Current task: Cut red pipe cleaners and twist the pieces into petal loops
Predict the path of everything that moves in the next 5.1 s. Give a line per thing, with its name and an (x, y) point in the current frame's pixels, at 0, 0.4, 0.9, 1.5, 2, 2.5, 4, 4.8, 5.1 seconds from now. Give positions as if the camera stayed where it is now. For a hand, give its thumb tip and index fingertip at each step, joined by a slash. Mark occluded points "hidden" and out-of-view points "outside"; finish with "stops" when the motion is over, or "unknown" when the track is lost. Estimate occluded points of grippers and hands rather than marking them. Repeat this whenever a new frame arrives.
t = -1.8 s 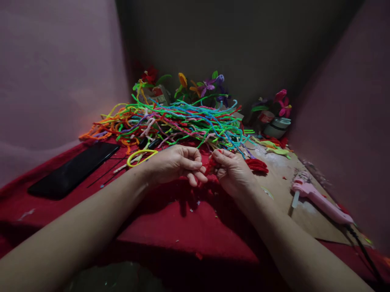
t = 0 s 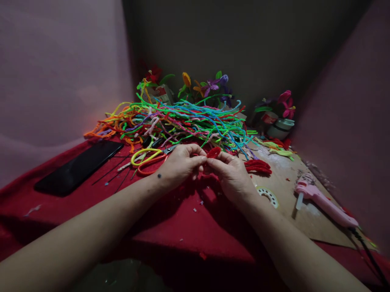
red pipe cleaner petal: (211, 155) (211, 156) (207, 157) (207, 155) (207, 156) (205, 158) (205, 160) (205, 161) (208, 157)
right hand: (209, 159)/(209, 161) (207, 160)/(210, 165) (208, 161)/(210, 165) (209, 160)/(205, 164) (207, 159)/(207, 166) (206, 163)/(203, 170) (201, 165)/(202, 176) (202, 166)/(205, 175) (206, 160)/(206, 169)

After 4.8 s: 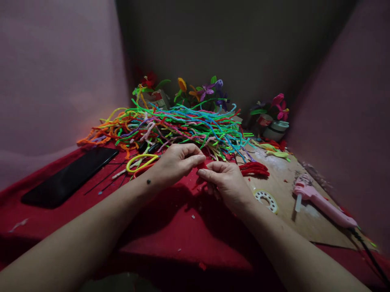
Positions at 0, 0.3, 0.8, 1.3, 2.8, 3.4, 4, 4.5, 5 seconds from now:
red pipe cleaner petal: (202, 165) (205, 162) (214, 155) (219, 152) (212, 158) (218, 155) (210, 159) (208, 161) (206, 163)
left hand: (205, 159)/(203, 166) (206, 157)/(200, 163) (210, 163)/(200, 170) (218, 167)/(214, 168) (204, 163)/(201, 168) (204, 147)/(201, 154) (206, 157)/(205, 159) (204, 162)/(203, 166) (198, 164)/(198, 168)
right hand: (199, 171)/(202, 181) (203, 165)/(204, 174) (210, 157)/(212, 166) (215, 154)/(218, 158) (206, 163)/(212, 172) (212, 157)/(216, 168) (207, 163)/(208, 172) (203, 166)/(207, 174) (203, 168)/(211, 176)

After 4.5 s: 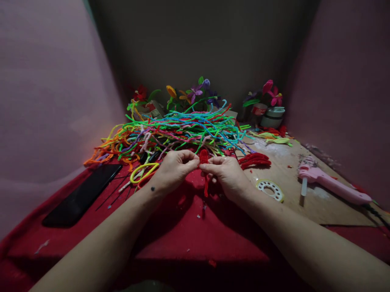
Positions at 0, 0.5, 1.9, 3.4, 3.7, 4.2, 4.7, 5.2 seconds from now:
red pipe cleaner petal: (204, 160) (203, 162) (203, 160) (214, 172) (213, 172) (211, 173) (206, 161) (203, 159)
scissors with yellow and red handles: (149, 172) (149, 172) (149, 172) (178, 175) (178, 176) (178, 176) (165, 170) (158, 168)
left hand: (200, 162)/(200, 165) (196, 165)/(196, 168) (193, 158)/(193, 163) (173, 182)/(179, 167) (173, 183)/(180, 167) (170, 184)/(179, 169) (162, 176)/(166, 168) (159, 171)/(157, 169)
right hand: (200, 166)/(205, 173) (199, 168)/(209, 174) (201, 167)/(206, 171) (208, 164)/(209, 166) (208, 165)/(209, 168) (207, 165)/(210, 168) (205, 163)/(207, 165) (203, 166)/(206, 165)

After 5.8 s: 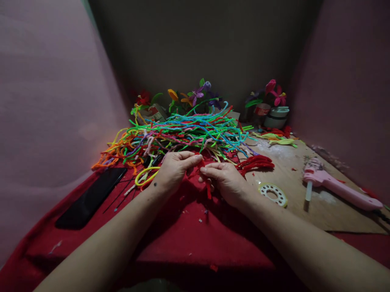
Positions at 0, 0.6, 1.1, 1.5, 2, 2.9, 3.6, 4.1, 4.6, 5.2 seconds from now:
red pipe cleaner petal: (202, 165) (206, 166) (207, 164) (205, 164) (207, 167) (203, 170) (203, 170) (206, 173) (204, 174) (203, 169)
left hand: (203, 158)/(201, 167) (206, 159)/(206, 167) (206, 168)/(207, 165) (206, 167)/(206, 168) (206, 166)/(207, 170) (207, 166)/(205, 168) (207, 168)/(204, 171) (207, 167)/(209, 169) (206, 169)/(207, 172) (204, 161)/(204, 166)
right hand: (202, 171)/(202, 180) (205, 169)/(205, 173) (207, 169)/(207, 175) (207, 171)/(207, 175) (208, 171)/(209, 176) (200, 173)/(203, 180) (202, 176)/(203, 181) (205, 181)/(207, 185) (201, 183)/(205, 186) (201, 175)/(209, 183)

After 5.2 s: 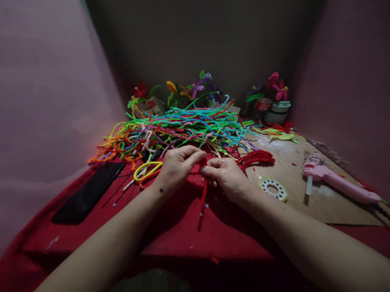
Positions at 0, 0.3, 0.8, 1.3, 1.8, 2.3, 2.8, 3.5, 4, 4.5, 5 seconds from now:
red pipe cleaner petal: (204, 164) (209, 159) (214, 151) (209, 161) (212, 155) (212, 157) (210, 157) (214, 155) (212, 159) (219, 151) (213, 158)
left hand: (205, 156)/(205, 161) (207, 166)/(202, 172) (207, 154)/(206, 158) (209, 164)/(205, 165) (209, 163)/(204, 171) (208, 167)/(205, 170) (207, 166)/(207, 162) (205, 165)/(208, 166) (205, 167)/(201, 173) (193, 151)/(193, 150) (202, 161)/(201, 176)
right hand: (201, 169)/(209, 177) (204, 160)/(215, 170) (212, 153)/(210, 157) (213, 151)/(213, 161) (209, 155)/(206, 158) (207, 160)/(207, 163) (208, 163)/(208, 167) (208, 161)/(211, 165) (207, 163)/(205, 165) (210, 158)/(214, 161) (206, 162)/(204, 163)

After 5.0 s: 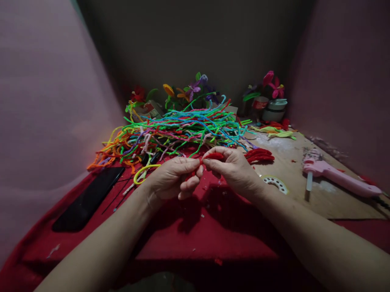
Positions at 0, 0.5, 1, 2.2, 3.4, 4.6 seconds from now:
red pipe cleaner petal: (213, 157) (214, 153) (257, 136) (251, 146) stops
left hand: (202, 161)/(202, 176) (194, 162)/(197, 161) (249, 143)/(242, 147) (241, 172)/(245, 161) (237, 166)/(238, 158) (193, 131)/(194, 120)
right hand: (206, 161)/(204, 163) (210, 153)/(210, 156) (186, 201)/(182, 205) (181, 219)/(179, 221) (180, 217)/(184, 217) (184, 208)/(192, 214)

